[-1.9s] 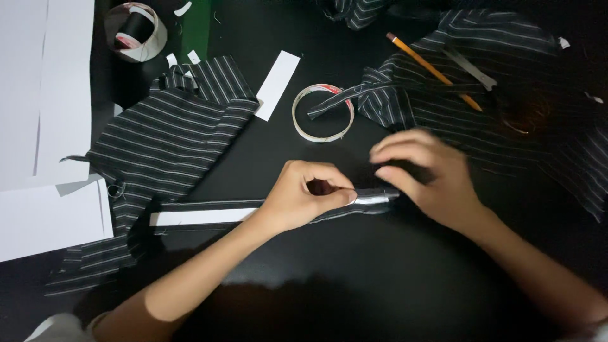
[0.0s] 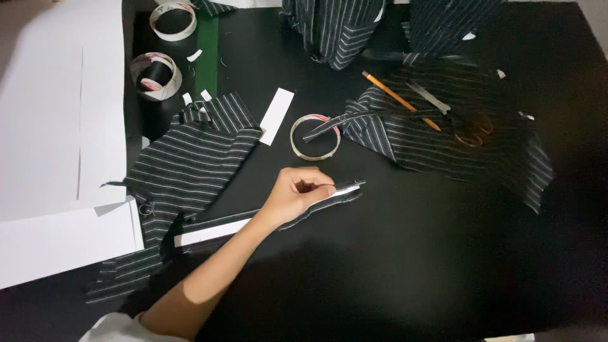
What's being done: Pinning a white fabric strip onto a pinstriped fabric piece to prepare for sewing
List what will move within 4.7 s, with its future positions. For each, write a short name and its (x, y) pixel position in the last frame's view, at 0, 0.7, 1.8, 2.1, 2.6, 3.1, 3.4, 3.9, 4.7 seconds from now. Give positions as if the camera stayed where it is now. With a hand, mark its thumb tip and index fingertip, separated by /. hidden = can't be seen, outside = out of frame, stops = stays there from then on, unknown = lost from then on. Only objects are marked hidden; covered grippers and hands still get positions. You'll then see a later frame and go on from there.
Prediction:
pinstriped fabric strip with white strip: (270, 217) (277, 215) (291, 192) (304, 182) (308, 198) (313, 196) (317, 187) (315, 192) (297, 207)
left hand: (334, 191)/(337, 189) (341, 203)/(346, 196) (313, 195)/(312, 187) (296, 188)/(307, 176) (254, 212)/(252, 212) (221, 217)/(228, 213) (231, 212)/(234, 214) (229, 204)/(228, 207) (370, 183)/(363, 205)

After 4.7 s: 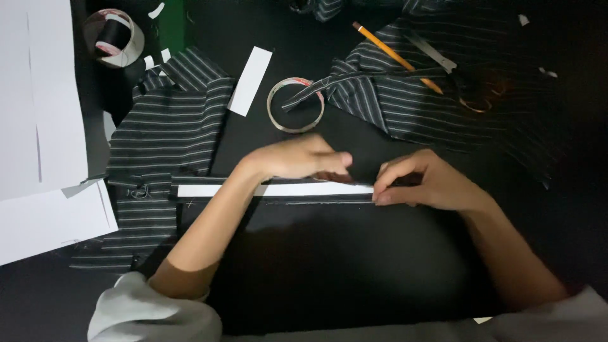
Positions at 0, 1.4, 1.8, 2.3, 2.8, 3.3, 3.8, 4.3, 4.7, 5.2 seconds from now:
left hand: (352, 163)/(348, 185) (350, 177)/(355, 181) (345, 179)/(351, 182) (348, 178)/(344, 186) (349, 181)/(345, 190) (347, 184)/(353, 186) (346, 170)/(353, 171) (350, 179)/(359, 180) (346, 181)/(353, 183) (345, 177)/(343, 179)
right hand: (378, 203)/(372, 198) (376, 182)/(374, 179) (391, 150)/(386, 150) (489, 120)/(496, 118) (445, 128)/(449, 122) (373, 181)/(374, 187) (383, 166)/(380, 168) (372, 183)/(375, 188) (369, 183)/(375, 192) (364, 174)/(373, 184)

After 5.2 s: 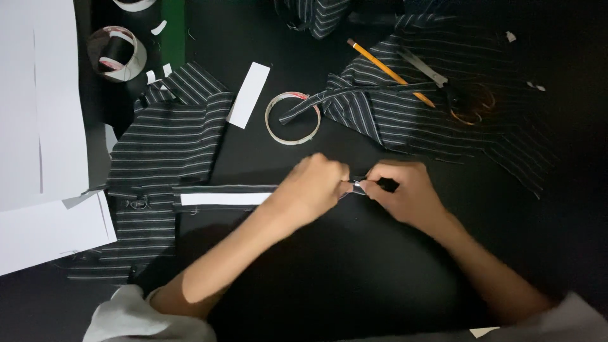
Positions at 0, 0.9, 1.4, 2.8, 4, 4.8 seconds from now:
pinstriped fabric strip with white strip: (279, 196) (282, 180) (288, 169) (292, 194) stops
thin sewing needle: (357, 184) (363, 166) (365, 174) hidden hidden hidden
left hand: (342, 186)/(340, 188) (349, 161)/(344, 177) (352, 165)/(344, 180) (358, 184)/(352, 190) (353, 179)/(356, 182) (352, 176)/(350, 181)
right hand: (360, 183)/(369, 192) (363, 171)/(363, 181) (366, 170)/(369, 163) (551, 89)/(546, 91) (407, 180)/(409, 185) (533, 100)/(541, 98)

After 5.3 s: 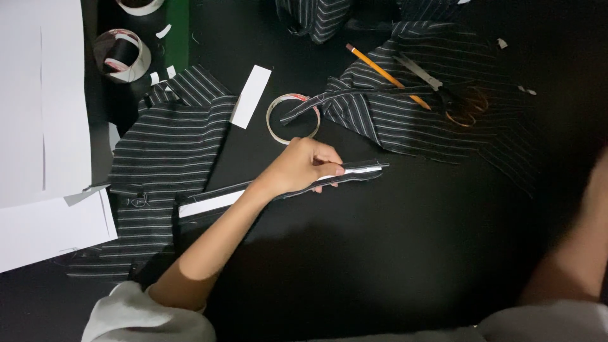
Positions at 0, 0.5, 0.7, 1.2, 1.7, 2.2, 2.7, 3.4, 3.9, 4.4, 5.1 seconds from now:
pinstriped fabric strip with white strip: (283, 187) (277, 188) (279, 190) (288, 199) (291, 195) (291, 180) (285, 164) (292, 149) (293, 150) (293, 155) (288, 166)
left hand: (340, 172)/(342, 173) (333, 174)/(335, 177) (337, 177)/(339, 179) (350, 198)/(357, 196) (345, 185)/(349, 184) (348, 173)/(336, 176) (346, 164)/(345, 165) (344, 161)/(350, 158) (341, 164)/(350, 161) (352, 175)/(351, 173) (357, 172)/(356, 177)

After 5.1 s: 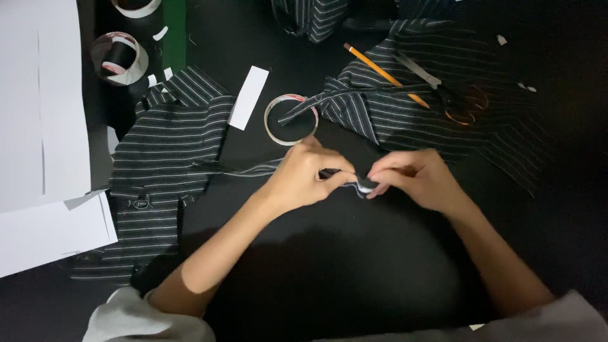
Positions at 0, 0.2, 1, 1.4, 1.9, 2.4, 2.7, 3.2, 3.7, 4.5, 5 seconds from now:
pinstriped fabric strip with white strip: (287, 168) (286, 174) (282, 178) (281, 175) (270, 156) (260, 152) (283, 171) (304, 182) (306, 188) stops
left hand: (356, 174)/(355, 179) (356, 174)/(356, 176) (339, 164)/(342, 164) (338, 155)/(334, 162) (318, 134)/(315, 140) (311, 131)/(307, 138) (344, 163)/(339, 167) (357, 187)/(358, 185) (347, 186)/(350, 197) (342, 188)/(344, 203) (345, 187)/(336, 203)
right hand: (370, 177)/(366, 175) (366, 179)/(362, 178) (449, 121)/(451, 119) (444, 125)/(439, 121) (563, 98)/(562, 90) unknown

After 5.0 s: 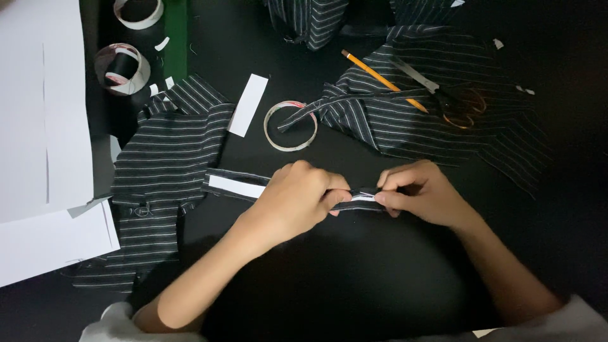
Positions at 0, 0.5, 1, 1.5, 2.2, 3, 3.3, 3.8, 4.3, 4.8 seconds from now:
pinstriped fabric strip with white strip: (306, 196) (303, 192) (303, 186) (301, 182) (316, 191) (336, 227) (304, 183) (319, 206) (311, 205) (312, 204)
thin sewing needle: (367, 194) (367, 185) (367, 176) (370, 171) hidden hidden hidden hidden hidden hidden
left hand: (342, 192)/(334, 208) (345, 187)/(351, 193) (341, 171)/(353, 171) (347, 175)/(361, 172) (357, 188)/(354, 199) (352, 217)/(364, 221) (342, 179)/(346, 187) (348, 199)/(361, 206) (352, 195)/(359, 196) (353, 197)/(360, 194)
right hand: (373, 198)/(392, 214) (363, 181)/(368, 198) (367, 180)/(376, 188) (386, 167)/(383, 163) (511, 99)/(507, 99) (594, 97)/(593, 97) (526, 95)/(532, 77) (389, 193)/(382, 190) (381, 187)/(373, 185) (385, 192)/(378, 188)

